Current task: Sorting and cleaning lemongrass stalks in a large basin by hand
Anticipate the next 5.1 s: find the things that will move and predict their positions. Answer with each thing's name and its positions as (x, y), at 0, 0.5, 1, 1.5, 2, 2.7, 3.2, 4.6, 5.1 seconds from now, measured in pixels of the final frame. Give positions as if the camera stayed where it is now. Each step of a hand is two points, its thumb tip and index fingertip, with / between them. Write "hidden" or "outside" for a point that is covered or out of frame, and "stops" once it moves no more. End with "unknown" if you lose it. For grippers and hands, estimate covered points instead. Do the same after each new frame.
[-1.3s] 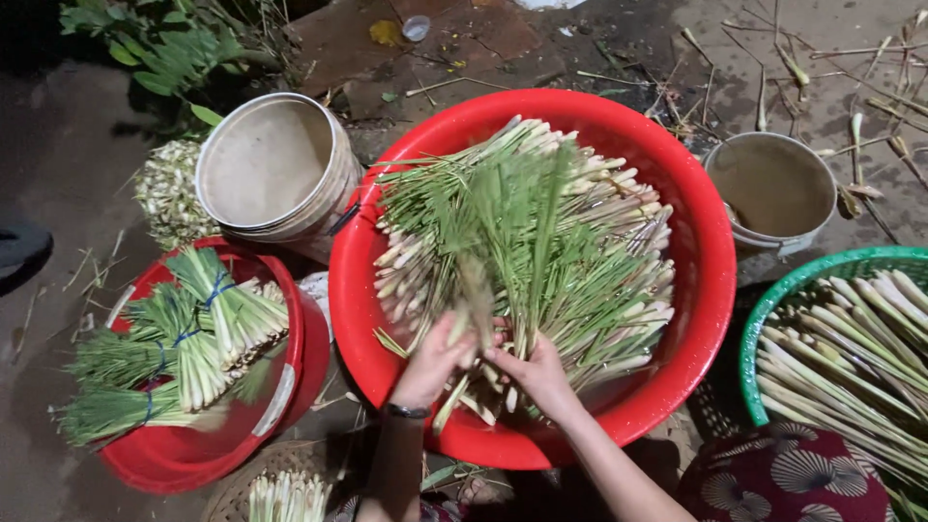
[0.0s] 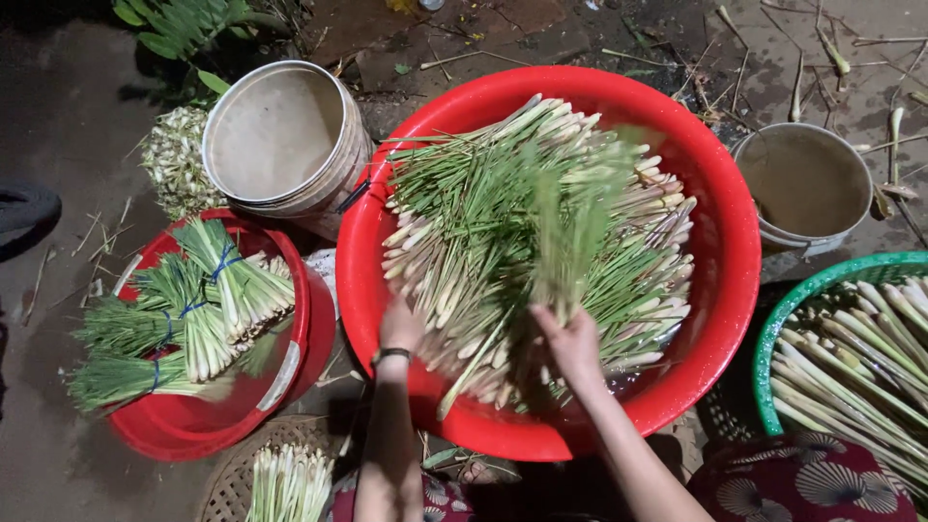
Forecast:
bunch of leafy lemongrass stalks: (566, 254) (599, 264) (547, 275) (556, 270) (621, 242) (667, 262) (573, 268) (662, 253) (497, 319)
lemongrass stalk: hidden (434, 264) (471, 295) hidden hidden hidden hidden hidden hidden
lemongrass stalk: hidden hidden hidden (421, 246) (542, 270) hidden hidden hidden hidden
left hand: (429, 305)/(415, 295) (450, 316)/(452, 311) (485, 358)/(497, 343) (436, 332)/(439, 316) (527, 353)/(515, 313) (470, 345)/(471, 344) (460, 329)/(476, 323) (472, 323)/(470, 315) (430, 293)/(419, 281)
right hand: (533, 310)/(541, 316) (548, 315)/(545, 301) (508, 344)/(507, 337) (536, 337)/(535, 331) (587, 299)/(595, 311) (622, 287)/(624, 289) (531, 311)/(536, 317) (608, 289)/(608, 287) (521, 378)/(520, 378)

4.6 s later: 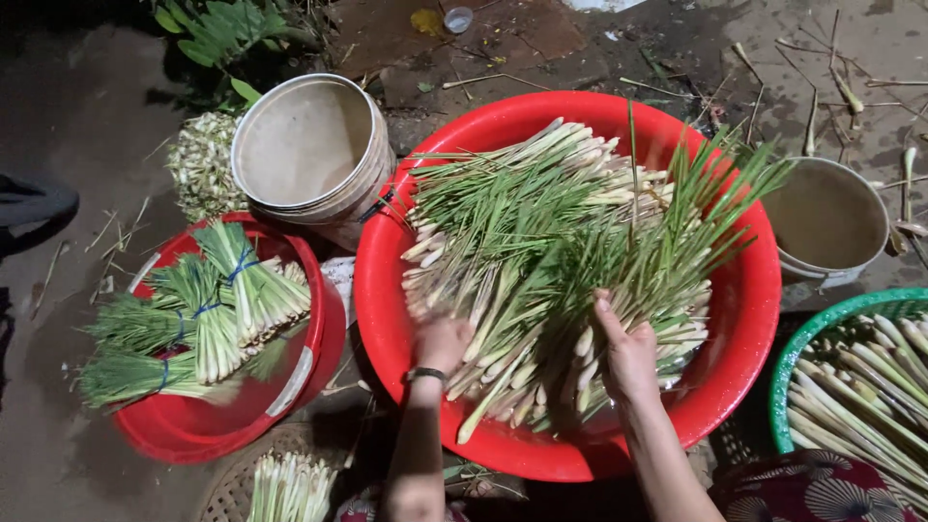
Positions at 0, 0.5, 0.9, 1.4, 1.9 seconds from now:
bunch of leafy lemongrass stalks: (652, 268) (492, 329) (574, 286) (563, 288) (598, 273)
lemongrass stalk: hidden hidden (409, 244) (517, 298) (557, 285)
left hand: (466, 334)/(464, 327) (425, 304)/(414, 292) (432, 303)/(428, 297) (516, 358)/(514, 349) (427, 318)/(432, 321)
right hand: (601, 301)/(601, 300) (514, 388)/(513, 388) (537, 340)/(531, 334) (518, 339)/(524, 342) (565, 318)/(566, 325)

